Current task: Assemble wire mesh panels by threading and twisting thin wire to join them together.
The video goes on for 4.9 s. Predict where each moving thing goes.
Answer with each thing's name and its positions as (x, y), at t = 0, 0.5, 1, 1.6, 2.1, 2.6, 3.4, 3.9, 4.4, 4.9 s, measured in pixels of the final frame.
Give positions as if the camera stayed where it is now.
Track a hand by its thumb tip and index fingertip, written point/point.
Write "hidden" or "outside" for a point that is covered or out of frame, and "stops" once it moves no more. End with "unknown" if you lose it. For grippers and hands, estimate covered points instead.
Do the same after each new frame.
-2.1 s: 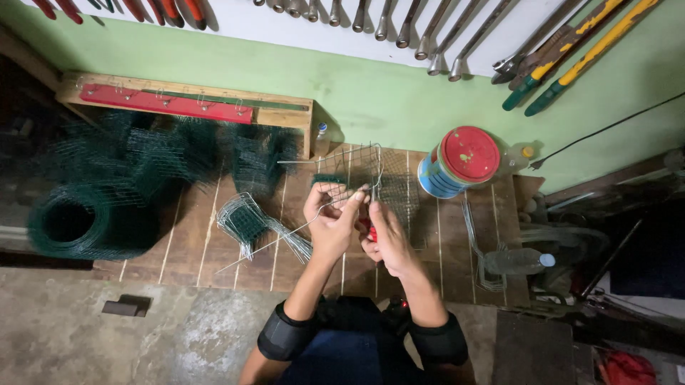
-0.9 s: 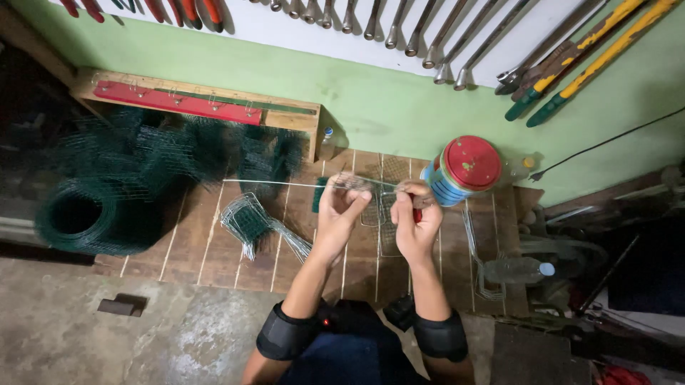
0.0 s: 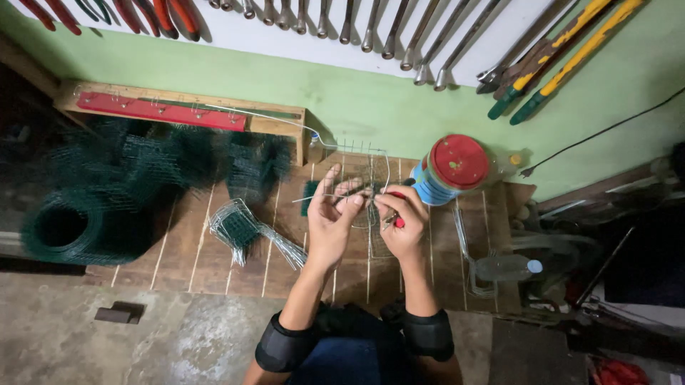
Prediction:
bent wire frame with mesh panel: (362, 172) (377, 171) (393, 177) (394, 179) (398, 180) (398, 179) (392, 189) (380, 177) (383, 179) (384, 189)
red-handled pliers: (398, 211) (409, 210) (433, 211) (432, 212) (431, 213) (439, 216) (431, 216) hidden hidden hidden
left hand: (357, 198)/(339, 167) (378, 199)/(354, 165) (391, 204)/(364, 173) (391, 205)/(381, 181) (396, 209)/(384, 187) (397, 208)/(386, 187) (401, 211)/(390, 197) (391, 201)/(374, 191) (396, 203)/(380, 196) (396, 204)/(379, 209)
right hand: (377, 199)/(381, 195) (393, 200)/(396, 195) (406, 203)/(419, 201) (406, 212)/(407, 203) (412, 210)/(415, 205) (410, 212)/(423, 207) (411, 211)/(411, 212) (407, 210)/(409, 194) (403, 210)/(392, 213) (406, 207)/(391, 225)

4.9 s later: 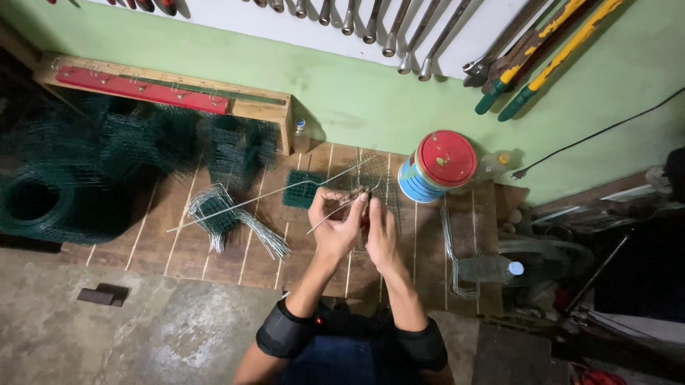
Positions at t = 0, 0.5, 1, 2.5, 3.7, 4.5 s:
bent wire frame with mesh panel: (353, 180) (360, 178) (361, 182) (325, 144) (326, 151) (326, 155)
red-handled pliers: hidden (398, 194) (399, 194) (370, 189) (358, 189) (342, 193)
left hand: (362, 195)/(343, 200) (359, 200)/(347, 188) (360, 204)/(352, 195) (323, 170)/(307, 159) (307, 179)/(303, 152) (307, 187)/(303, 160)
right hand: (376, 201)/(362, 218) (374, 202)/(384, 190) (375, 207)/(384, 190) (352, 176)/(353, 179) (340, 174)/(339, 182) (322, 177)/(326, 185)

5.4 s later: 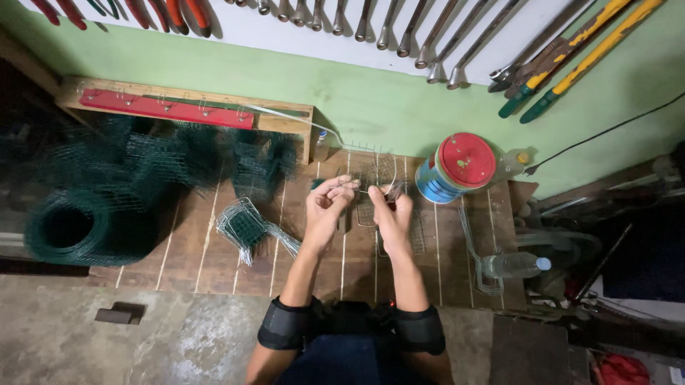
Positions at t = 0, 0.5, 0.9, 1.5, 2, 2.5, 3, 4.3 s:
bent wire frame with mesh panel: (370, 170) (368, 161) (368, 162) (371, 162) (369, 164) (373, 172) (383, 179) (378, 177)
red-handled pliers: (392, 202) (367, 218) hidden hidden hidden hidden hidden hidden
left hand: (352, 195)/(349, 179) (353, 188)/(350, 176) (354, 189)/(351, 178) (357, 189)/(353, 180) (354, 190)/(350, 181) (353, 193)/(351, 175) (362, 197)/(367, 185) (366, 201)/(361, 187)
right hand: (374, 188)/(376, 198) (378, 201)/(367, 199) (368, 197)/(361, 192) (370, 195)/(364, 187) (369, 193)/(362, 200) (370, 197)/(381, 184) (375, 202)/(388, 185) (378, 205)/(377, 206)

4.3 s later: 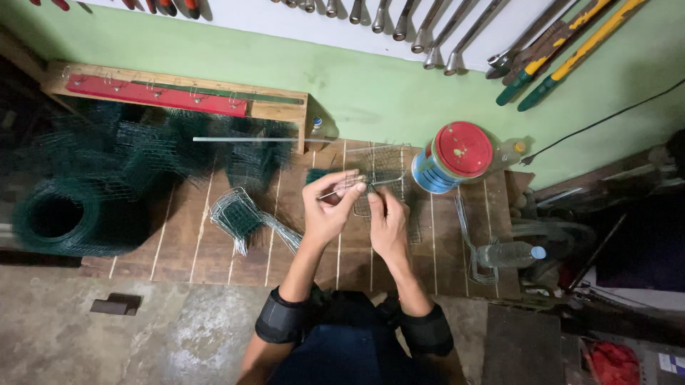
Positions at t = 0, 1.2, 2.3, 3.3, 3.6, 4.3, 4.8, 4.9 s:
bent wire frame with mesh panel: (375, 164) (376, 152) (377, 164) (372, 153) (372, 154) (380, 177) (390, 180) (393, 174)
red-handled pliers: hidden hidden hidden hidden (392, 208) (410, 204) (421, 201) (424, 198)
left hand: (362, 188)/(357, 174) (362, 183)/(358, 175) (362, 192)/(352, 190) (354, 187)/(348, 176) (356, 184)/(350, 173) (362, 184)/(342, 159) (366, 177)/(361, 164) (364, 179)/(350, 161)
right hand: (374, 193)/(373, 194) (376, 191)/(382, 196) (371, 191)/(365, 188) (371, 195)/(371, 192) (397, 187)/(392, 189) (408, 181)/(407, 182) (417, 178)/(408, 183) (425, 177)/(414, 178)

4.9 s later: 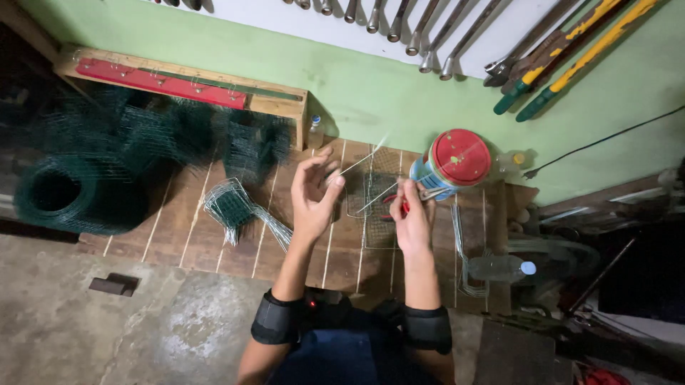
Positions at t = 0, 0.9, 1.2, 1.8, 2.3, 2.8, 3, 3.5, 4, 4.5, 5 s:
bent wire frame with mesh panel: (375, 180) (362, 166) (356, 165) (359, 164) (363, 168) (365, 170) (370, 172) (352, 169) (354, 173) (350, 169) (365, 174)
red-handled pliers: (406, 205) (393, 214) (390, 216) (393, 218) (407, 211) (409, 213) (411, 213) (386, 215) (395, 207) (406, 197) (418, 186)
left hand: (343, 183)/(331, 163) (381, 194)/(372, 165) (374, 189)/(366, 166) (376, 191)/(367, 167) (378, 193)/(372, 172) (384, 195)/(378, 176) (390, 198)/(384, 180) (375, 189)/(368, 173) (378, 195)/(370, 177) (370, 191)/(365, 177) (375, 198)/(370, 175)
right hand: (407, 184)/(397, 185) (402, 192)/(392, 189) (394, 194)/(385, 192) (394, 197)/(387, 192) (390, 197)/(390, 191) (392, 197)/(393, 192) (397, 197)/(396, 194) (402, 202)/(384, 197) (390, 198)/(375, 192) (386, 196)/(376, 198) (390, 198)/(399, 186)

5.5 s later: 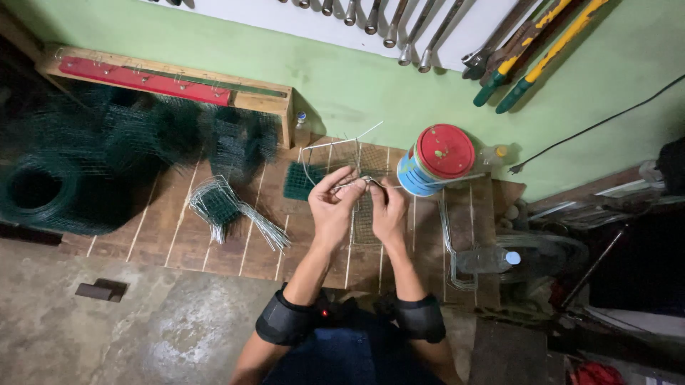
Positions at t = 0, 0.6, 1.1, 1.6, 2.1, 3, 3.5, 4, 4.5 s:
bent wire frame with mesh panel: (336, 163) (347, 160) (355, 160) (360, 166) (366, 172) (371, 177) stops
left hand: (361, 187)/(353, 168) (361, 184)/(353, 162) (369, 191)/(356, 158) (368, 193)/(357, 161) (371, 200)/(374, 179) (373, 202)/(377, 183) (375, 201)/(379, 183) (379, 204)/(384, 186) (382, 206)/(386, 186)
right hand: (371, 185)/(374, 188) (376, 192)/(383, 185) (377, 201)/(381, 195) (383, 199)/(388, 186) (388, 198)/(391, 185) (387, 205)/(392, 190) (388, 209)/(393, 189) (394, 215)/(397, 195) (392, 214)/(400, 197)

